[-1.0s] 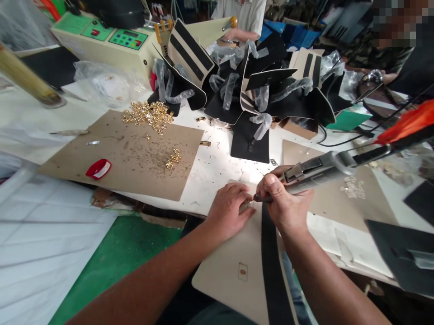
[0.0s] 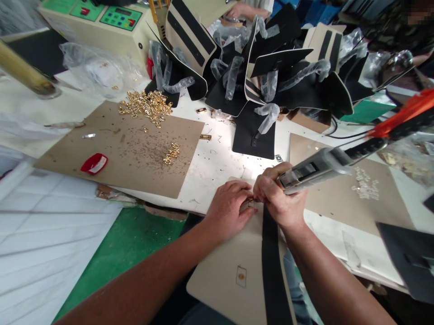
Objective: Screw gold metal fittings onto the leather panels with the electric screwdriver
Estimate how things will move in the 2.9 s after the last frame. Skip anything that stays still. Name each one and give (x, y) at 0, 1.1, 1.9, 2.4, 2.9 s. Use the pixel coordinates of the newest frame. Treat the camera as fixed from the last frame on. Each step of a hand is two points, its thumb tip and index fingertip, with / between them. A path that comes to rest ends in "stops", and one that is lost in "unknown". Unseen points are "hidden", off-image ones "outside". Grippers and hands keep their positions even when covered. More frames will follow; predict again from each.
grey electric screwdriver: hidden (389, 240) (397, 276) stops
beige and black leather panel: (243, 266) (242, 242) (253, 239) outside hidden
beige and black leather panel: (412, 260) (412, 260) (412, 260) (412, 260) (412, 246)
left hand: (255, 208)/(258, 201) (254, 209)/(256, 200) (243, 191)/(243, 185) unknown

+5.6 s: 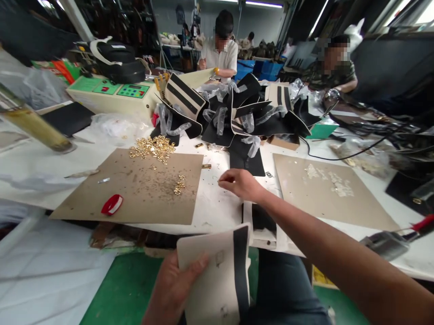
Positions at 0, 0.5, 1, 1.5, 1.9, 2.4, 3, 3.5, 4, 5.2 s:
grey electric screwdriver: (383, 246) (383, 246) (383, 246) (383, 246) (383, 246) (383, 246) (383, 246) (383, 246) (375, 255) hidden
beige and black leather panel: (216, 278) (224, 263) (225, 265) (225, 268) (225, 268) (230, 286) (273, 297) outside outside outside
small gold ring fitting: (219, 183) (255, 211) (259, 212) (257, 212) (256, 210) (263, 217) hidden hidden (278, 226) (278, 226)
left hand: (211, 255)/(212, 251) (221, 206)/(220, 204) (223, 208)/(220, 206) (225, 209)/(221, 206) (224, 210)/(221, 207) (230, 222)/(228, 214) (269, 250)/(257, 228) (292, 260)/(274, 233) (315, 296)/(310, 279) outside
right hand: (221, 185)/(220, 186) (255, 211)/(253, 212) (265, 212)/(261, 211) (260, 213)/(256, 213) (259, 213)/(255, 213) (264, 227)/(258, 216) (287, 245)/(273, 240) (315, 257)/(292, 243) (380, 265)/(387, 255) unknown

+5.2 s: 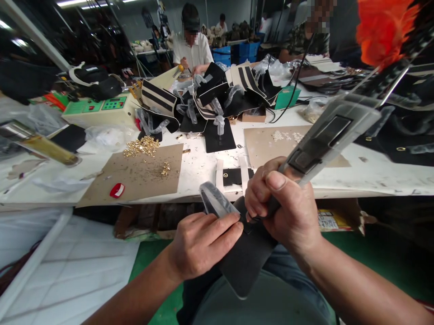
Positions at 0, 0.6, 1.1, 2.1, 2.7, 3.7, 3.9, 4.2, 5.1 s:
grey electric screwdriver: (319, 144) (326, 142) (305, 150) (278, 163) (359, 124) (304, 138) (297, 140) (291, 137) (291, 138)
beige and black leather panel: (244, 248) (248, 243) (248, 238) (255, 242) (232, 230) (238, 237) (239, 238) (243, 234) (240, 237)
left hand: (233, 235)/(242, 228) (234, 231)/(243, 226) (236, 226)/(244, 222) (241, 227)/(249, 224) (232, 183)/(229, 186) (236, 188)/(235, 185) (238, 190)/(237, 186) (238, 189)/(238, 188) (237, 193)/(237, 191)
right hand: (265, 175)/(272, 191) (312, 142)/(300, 164) (282, 157)/(278, 175) (283, 135)/(273, 158) (351, 116)/(315, 140) unknown

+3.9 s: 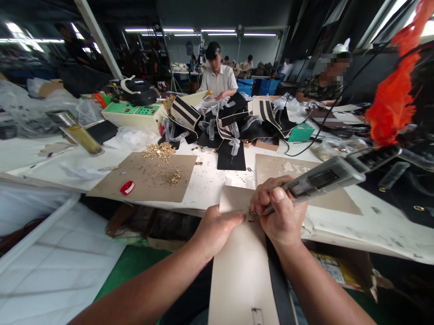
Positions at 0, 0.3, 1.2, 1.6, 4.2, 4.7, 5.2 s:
grey electric screwdriver: (315, 183) (309, 179) (310, 180) (319, 199) hidden (320, 220) (320, 220)
beige and black leather panel: (243, 266) (247, 263) (243, 266) (248, 262) (239, 228) (248, 247) (241, 251)
left hand: (249, 215)/(246, 211) (249, 215)/(247, 212) (246, 218)/(246, 215) (244, 216)/(245, 211) (231, 224)/(232, 217) (240, 206)/(240, 202) (235, 215)/(237, 216)
right hand: (271, 189)/(271, 198) (267, 182)/(268, 198) (272, 187)/(271, 197) (305, 199)/(304, 210) unknown

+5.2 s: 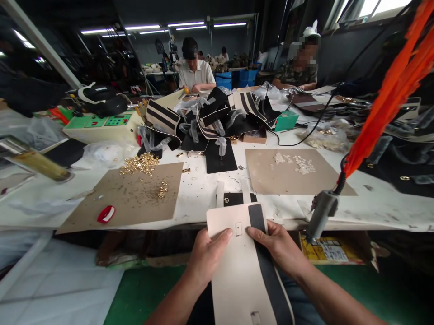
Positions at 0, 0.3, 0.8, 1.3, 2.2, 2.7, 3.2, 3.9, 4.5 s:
beige and black leather panel: (245, 271) (242, 268) (237, 257) (233, 239) (229, 228) (231, 232) (242, 243) (324, 273) (330, 268)
left hand: (233, 229)/(235, 226) (230, 229)/(232, 233) (226, 223)/(229, 226) (221, 201)/(224, 204) (222, 197)/(223, 201) (224, 195)/(224, 197) (237, 199)/(235, 196) (332, 202)/(308, 185) (344, 230)/(329, 210)
right hand: (250, 228)/(244, 231) (242, 228)/(243, 236) (232, 220)/(241, 229) (231, 198)/(239, 204) (232, 197)/(236, 203) (232, 195)/(236, 201) (248, 196)/(246, 200) (354, 204)/(330, 205) (372, 237)/(362, 250)

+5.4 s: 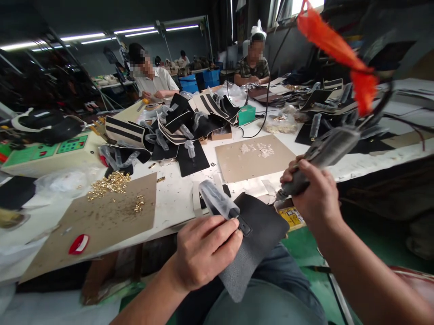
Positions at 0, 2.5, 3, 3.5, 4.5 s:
grey electric screwdriver: (319, 161) hidden (283, 181) (281, 186) (281, 186)
beige and black leather panel: (245, 239) (245, 240) (220, 246) (220, 240) (215, 224)
left hand: (232, 242)/(249, 241) (231, 243)/(237, 236) (210, 210)/(212, 206) (211, 203)/(215, 205) (207, 216)/(216, 215)

